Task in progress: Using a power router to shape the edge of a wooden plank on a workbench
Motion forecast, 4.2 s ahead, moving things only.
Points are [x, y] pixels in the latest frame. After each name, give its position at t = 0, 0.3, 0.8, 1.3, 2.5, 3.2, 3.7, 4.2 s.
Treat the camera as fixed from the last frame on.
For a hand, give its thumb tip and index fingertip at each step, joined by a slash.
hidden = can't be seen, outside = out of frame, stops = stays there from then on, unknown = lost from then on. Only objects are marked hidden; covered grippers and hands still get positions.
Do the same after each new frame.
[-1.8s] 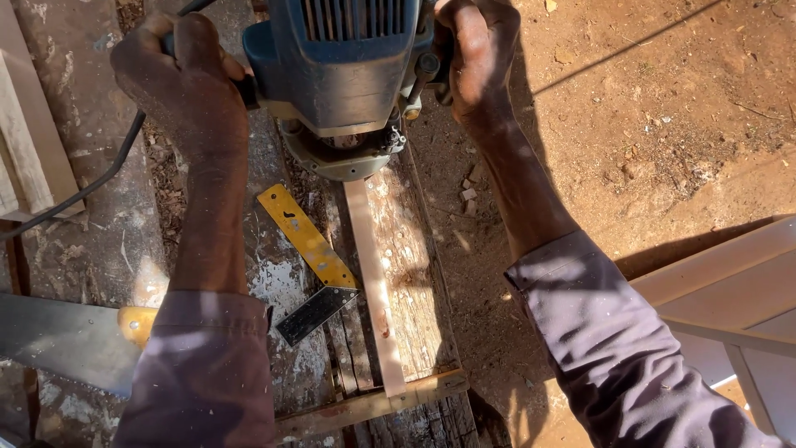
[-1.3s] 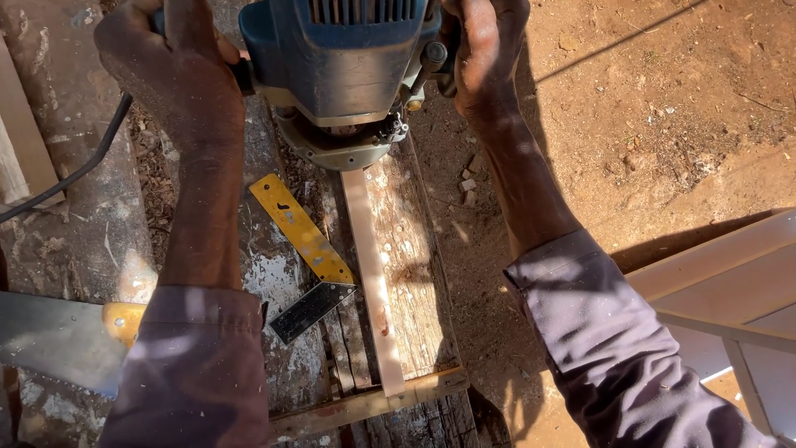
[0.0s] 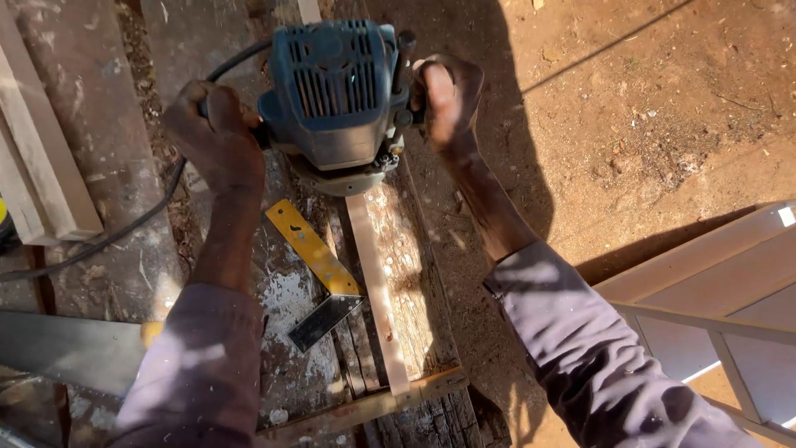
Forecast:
blue power router: [336, 109] [335, 108] [337, 133] [334, 124] [320, 107] [317, 62] [368, 49] [407, 85]
left hand: [211, 85]/[234, 110] [201, 73]/[226, 87] [215, 102]/[241, 125] [208, 80]/[210, 84] [202, 88]/[231, 114] [234, 112]/[201, 126] unknown
right hand: [421, 61]/[414, 92] [436, 49]/[428, 77] [428, 85]/[424, 115] [431, 76]/[424, 82] [418, 66]/[408, 87] [424, 2]/[417, 36] [451, 5]/[455, 49] [484, 9]/[487, 58]

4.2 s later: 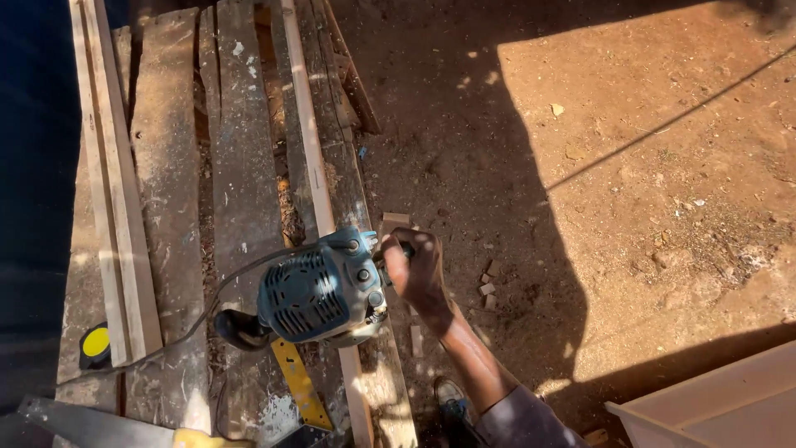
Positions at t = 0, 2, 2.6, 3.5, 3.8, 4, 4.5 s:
blue power router: [321, 291] [293, 143] [308, 141] [280, 142] [283, 134] [281, 126] [296, 132]
long narrow wooden plank with a knot: [322, 209] hidden [314, 231] stops
black power cord: [193, 330] [193, 330] [191, 265] [169, 187] stops
right hand: [381, 233]/[385, 264] [338, 99]/[342, 122] [348, 101]/[353, 126] [335, 105]/[333, 124] [331, 87]/[335, 108] [331, 83]/[333, 104] [348, 97]/[348, 114]

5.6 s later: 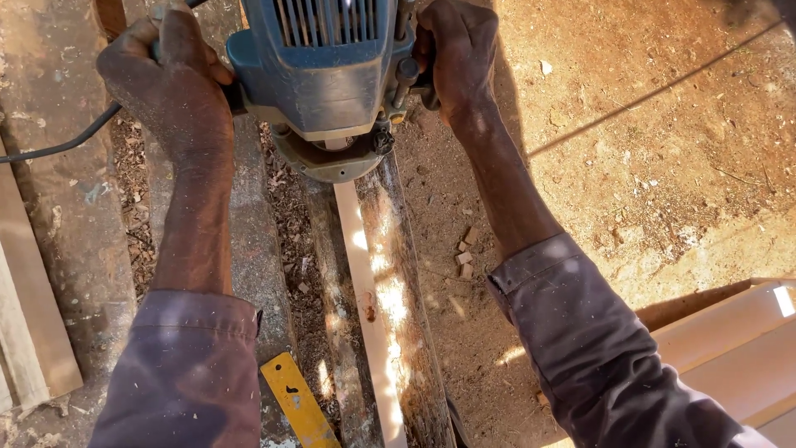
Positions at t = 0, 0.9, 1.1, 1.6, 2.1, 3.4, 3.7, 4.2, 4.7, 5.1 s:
blue power router: [328, 75] [336, 68] [339, 72] [329, 67] [315, 73] [314, 64] [315, 64] [323, 63] [309, 40] [315, 55]
left hand: [177, 28]/[161, 30] [165, 23]/[219, 61] [157, 23]/[216, 61] [173, 30]/[230, 79] [168, 39]/[219, 75] [165, 35]/[215, 79] [181, 30]/[218, 74] [173, 31]/[224, 73] outside/[196, 43] [155, 9]/[212, 50]
right hand: [433, 10]/[422, 45] [434, 9]/[424, 45] [432, 14]/[420, 49] [430, 15]/[416, 51] [424, 17]/[413, 53] [410, 13]/[407, 54] [410, 11]/[406, 49] [416, 19]/[408, 55] outside/[409, 21] outside/[408, 35]

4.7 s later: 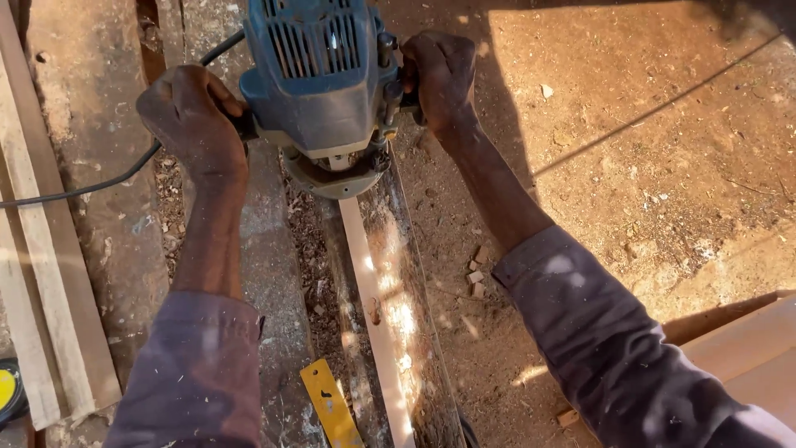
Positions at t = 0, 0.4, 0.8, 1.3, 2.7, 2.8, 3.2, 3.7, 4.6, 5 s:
blue power router: [321, 95] [326, 106] [330, 112] [325, 113] [336, 119] [338, 124] [333, 99] [320, 104] [342, 118] [351, 104]
left hand: [184, 72]/[227, 101] [196, 78]/[240, 105] [201, 89]/[241, 109] [201, 91]/[242, 119] [207, 99]/[240, 115] [213, 95]/[249, 122] [188, 61]/[232, 87] [184, 73]/[225, 97] [212, 90]/[244, 105] [212, 63]/[255, 97]
right hand: [408, 39]/[405, 75] [408, 53]/[404, 85] [411, 63]/[407, 92] [403, 62]/[402, 92] [412, 62]/[414, 96] [415, 69]/[407, 99] [419, 43]/[415, 77] [403, 44]/[410, 78] [416, 73]/[413, 99] [427, 65]/[419, 92]

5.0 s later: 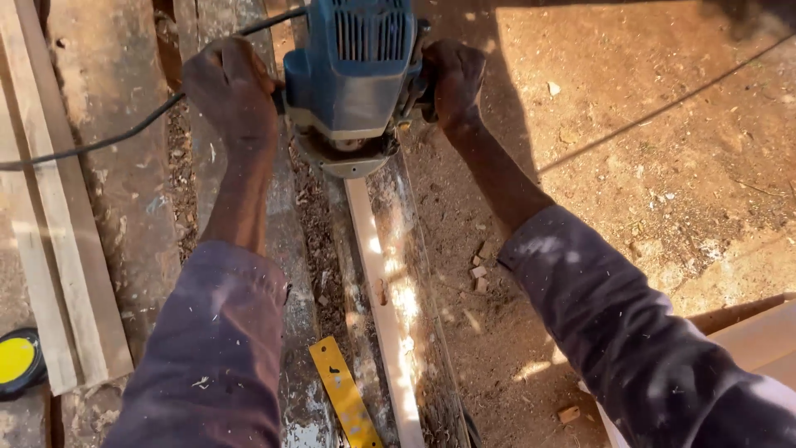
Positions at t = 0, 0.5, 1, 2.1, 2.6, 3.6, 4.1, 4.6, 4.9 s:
blue power router: [356, 82] [328, 69] [328, 69] [336, 82] [336, 88] [324, 105] stops
long narrow wooden plank with a knot: [366, 230] [366, 230] [366, 230] [360, 219] [352, 207] stops
left hand: [225, 39]/[264, 74] [197, 27]/[241, 62] [193, 26]/[226, 47] [381, 261]/[357, 272] [361, 233]/[341, 267] [189, 63]/[197, 72] unknown
right hand: [429, 45]/[421, 72] [418, 22]/[411, 56] [414, 14]/[410, 52] [429, 20]/[423, 54] [420, 3]/[425, 37] [416, 32]/[412, 65] [423, 44]/[416, 72] [418, 45]/[410, 70] [413, 43]/[410, 77]

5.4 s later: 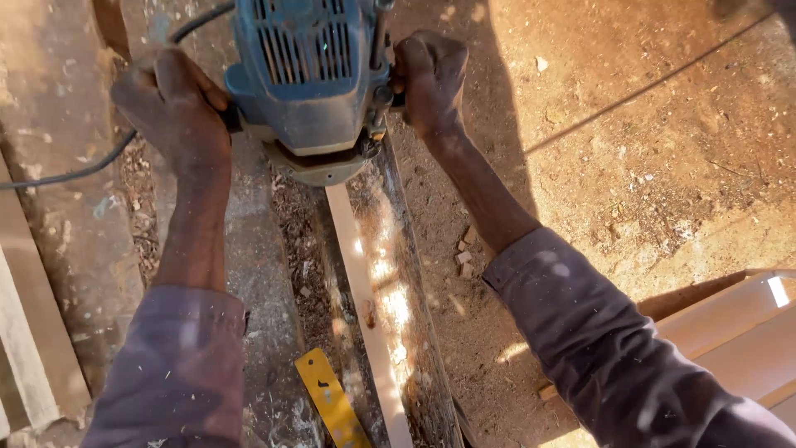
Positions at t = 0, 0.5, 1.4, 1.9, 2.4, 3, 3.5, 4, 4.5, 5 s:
blue power router: [313, 90] [301, 87] [303, 96] [302, 100] [314, 97] [313, 89] [308, 95] [311, 82] [308, 68] [318, 58]
left hand: [169, 52]/[218, 93] [129, 33]/[143, 39] [138, 35]/[139, 23] [147, 45]/[141, 36] [161, 55]/[210, 84] [154, 57]/[151, 41] [149, 67]/[114, 32] [165, 68]/[153, 47] [163, 66]/[176, 65] [167, 51]/[189, 62]
right hand: [406, 37]/[394, 72] outside/[407, 50] [417, 20]/[407, 56] [417, 31]/[403, 60] [401, 40]/[396, 75] [425, 3]/[429, 25] [415, 6]/[419, 33] [398, 6]/[401, 51] [400, 6]/[396, 49] [408, 13]/[404, 47]

